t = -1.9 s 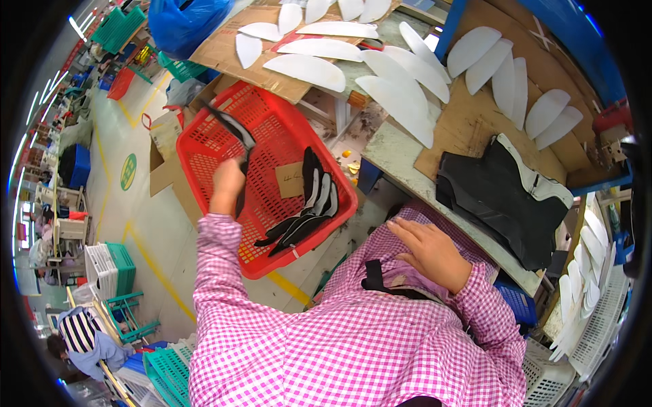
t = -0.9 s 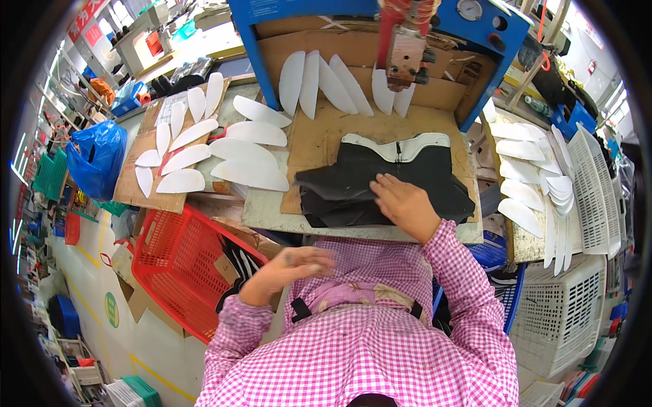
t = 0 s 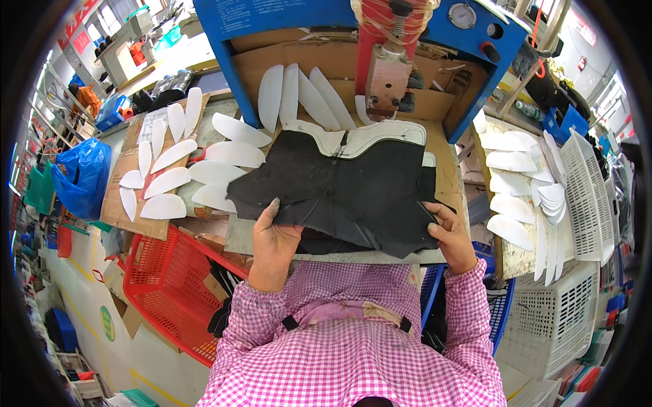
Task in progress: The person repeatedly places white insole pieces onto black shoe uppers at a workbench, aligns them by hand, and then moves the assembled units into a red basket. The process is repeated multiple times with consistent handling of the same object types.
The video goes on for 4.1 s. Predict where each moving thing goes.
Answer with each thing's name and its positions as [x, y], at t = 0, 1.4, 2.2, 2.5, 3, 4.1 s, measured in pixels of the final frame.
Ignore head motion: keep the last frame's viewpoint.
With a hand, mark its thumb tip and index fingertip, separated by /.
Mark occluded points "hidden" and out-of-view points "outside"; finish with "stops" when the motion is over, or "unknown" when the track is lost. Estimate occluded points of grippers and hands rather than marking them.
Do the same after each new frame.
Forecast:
black shoe upper with white trim: [336, 188] [418, 162] [341, 149] [386, 155] [307, 128] [365, 205]
white curved insole piece: [214, 198] [214, 198] [214, 198] [214, 198] [214, 198] [232, 202]
left hand: [274, 203]/[282, 185] [341, 169]/[340, 151] [252, 165]/[246, 148] [311, 160]/[304, 142] [219, 145]/[212, 130] [233, 205]/[242, 183]
right hand: [428, 224]/[425, 201] [513, 194]/[509, 184] [455, 166]/[452, 157] [492, 180]/[488, 171] [423, 143]/[419, 135] [478, 213]/[475, 206]

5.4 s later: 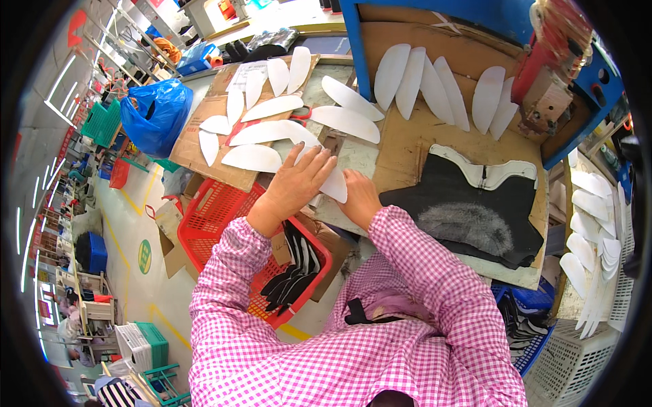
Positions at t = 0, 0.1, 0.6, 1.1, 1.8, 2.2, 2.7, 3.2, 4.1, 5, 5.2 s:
black shoe upper with white trim: [469, 212] [469, 212] [469, 212] [469, 212] [469, 212] [469, 212] [471, 206] [471, 190] [487, 167] [487, 196] [466, 220]
white curved insole piece: [321, 173] [319, 173] [251, 140] [279, 189] [451, 268] [533, 237] [544, 231] [541, 231] [543, 227] [583, 248] [536, 261]
white curved insole piece: [301, 135] [301, 137] [309, 149] [319, 156] stops
left hand: [318, 179]/[332, 157] [316, 181]/[329, 159] [276, 156]/[250, 112] [249, 156]/[265, 142] [423, 253]/[443, 234] [438, 195]/[459, 207] [451, 246]/[457, 237] [464, 224]/[462, 210] [499, 200]/[494, 173] [463, 207]/[467, 178] [447, 236]/[456, 206]
right hand: [339, 194]/[338, 181] [335, 191]/[333, 179] [331, 190]/[334, 183] [336, 205]/[344, 190] [461, 299]/[478, 189] [547, 253]/[554, 202] [553, 252]/[545, 228] [546, 249]/[539, 226] [546, 245]/[540, 224] [589, 273]/[581, 232] [548, 283]/[554, 237]

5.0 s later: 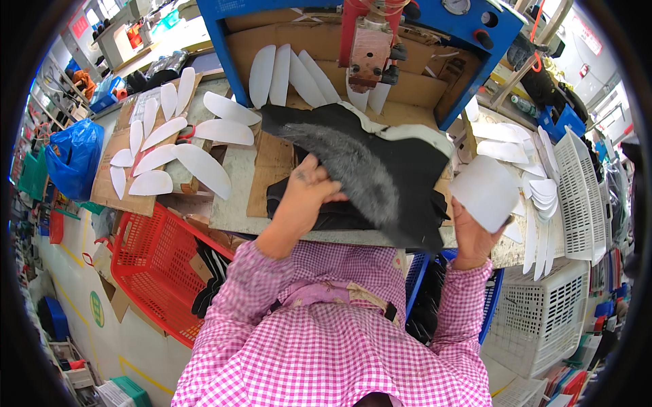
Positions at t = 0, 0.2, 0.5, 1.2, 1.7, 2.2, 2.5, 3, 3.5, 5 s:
black shoe upper with white trim: [365, 168] [347, 196] [340, 189] [340, 189] [345, 180] [348, 180] [348, 176] [349, 172] [325, 165] [325, 189]
white curved insole piece: [484, 191] [397, 215] [349, 219] [340, 212] [351, 221] [352, 221] [354, 220] [347, 219] [311, 194] [327, 211]
left hand: [334, 184]/[336, 156] [324, 216]/[330, 185] [328, 223]/[328, 203] [330, 221]/[335, 198] [346, 213]/[349, 190] [344, 210]/[344, 200] [351, 206]/[342, 201] [340, 195]/[344, 186] [285, 178]/[288, 166] [294, 206]/[299, 205]
right hand: [511, 216]/[488, 178] [448, 237]/[444, 189] [380, 250]/[359, 224] [374, 229]/[351, 217] [378, 245]/[346, 208] [378, 252]/[339, 202] [378, 243]/[341, 194] [374, 263]/[336, 198] [399, 223]/[402, 208] [321, 241]/[322, 204]

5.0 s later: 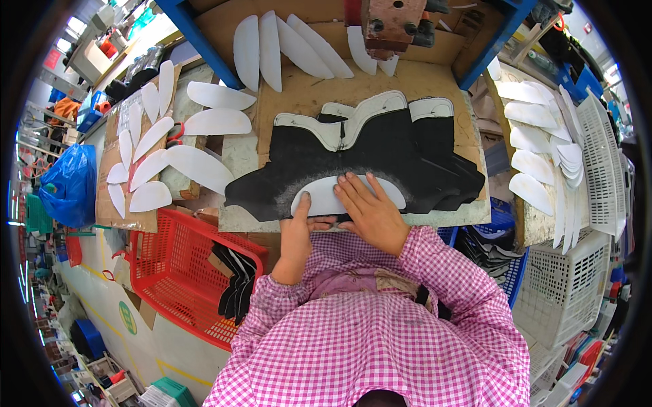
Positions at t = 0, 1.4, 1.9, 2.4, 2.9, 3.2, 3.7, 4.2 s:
black shoe upper with white trim: [341, 168] [307, 185] [327, 182] [321, 194] [298, 213] [281, 221] [225, 332] [175, 294]
white curved insole piece: [346, 194] [311, 215] [363, 215] [326, 225] [303, 240] [292, 247] hidden hidden
left hand: [309, 195]/[314, 191] [250, 217]/[258, 213] [311, 252]/[309, 227] [281, 234]/[278, 215] [319, 256]/[281, 226] [282, 261]/[259, 233] [154, 328]/[179, 313] [167, 300]/[163, 283]
right hand: [344, 228]/[340, 189] [356, 276]/[340, 232] [381, 212]/[367, 201] [352, 236]/[346, 214] [314, 244]/[302, 217] [308, 246]/[305, 230] [244, 306]/[211, 325] [273, 292]/[244, 282]

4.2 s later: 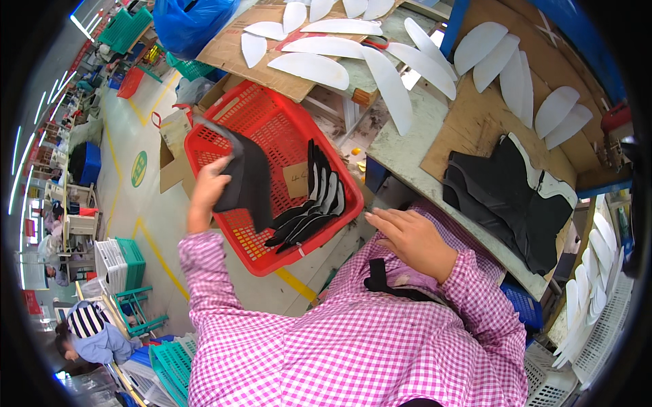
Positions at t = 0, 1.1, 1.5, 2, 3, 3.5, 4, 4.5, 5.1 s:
black shoe upper with white trim: [512, 198] [520, 182] [512, 198] [502, 161] [546, 195] [532, 145] [536, 164] [509, 104] [537, 152]
left hand: [228, 176]/[238, 156] [463, 249]/[475, 230] [504, 205]/[512, 203] [485, 136]/[487, 123] [519, 147]/[524, 144] [498, 98]/[494, 85] [510, 126]/[507, 105] [443, 47]/[444, 39] [504, 97]/[502, 81]
right hand: [383, 242]/[369, 215] [541, 214]/[550, 200] [522, 257]/[543, 234] [561, 233]/[561, 222] [590, 273]/[591, 266] [588, 223]/[588, 218] [588, 243]/[588, 239] [579, 183]/[578, 178] [588, 237]/[588, 232]

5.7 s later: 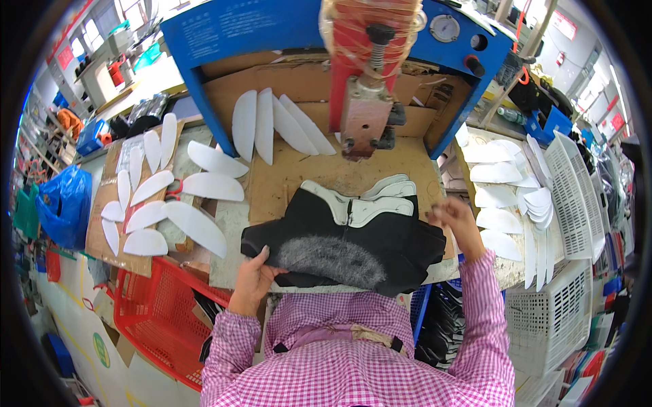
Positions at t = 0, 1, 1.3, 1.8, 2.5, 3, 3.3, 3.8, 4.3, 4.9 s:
black shoe upper with white trim: [341, 242] [342, 244] [342, 244] [342, 244] [342, 244] [329, 242] [334, 226] [336, 253] [331, 247] [330, 247]
white curved insole piece: hidden [425, 149] [370, 227] [300, 276] [391, 252] [397, 243] [403, 240] [382, 273] [341, 279] [339, 280]
left hand: [262, 244]/[273, 235] [328, 234]/[321, 208] [366, 214]/[345, 193] [283, 238]/[293, 228] [301, 281]/[315, 278] [323, 267]/[329, 262] [348, 257]/[334, 246] [302, 261]/[302, 265] [305, 264]/[311, 261] [307, 264]/[311, 261]
right hand: [434, 209]/[432, 207] [444, 183]/[449, 179] [402, 269]/[405, 262] [354, 330]/[342, 282] [428, 268]/[425, 210] [434, 255]/[412, 225] [437, 251]/[416, 224] [426, 291]/[419, 227] [371, 300]/[339, 270] [363, 286]/[338, 268]

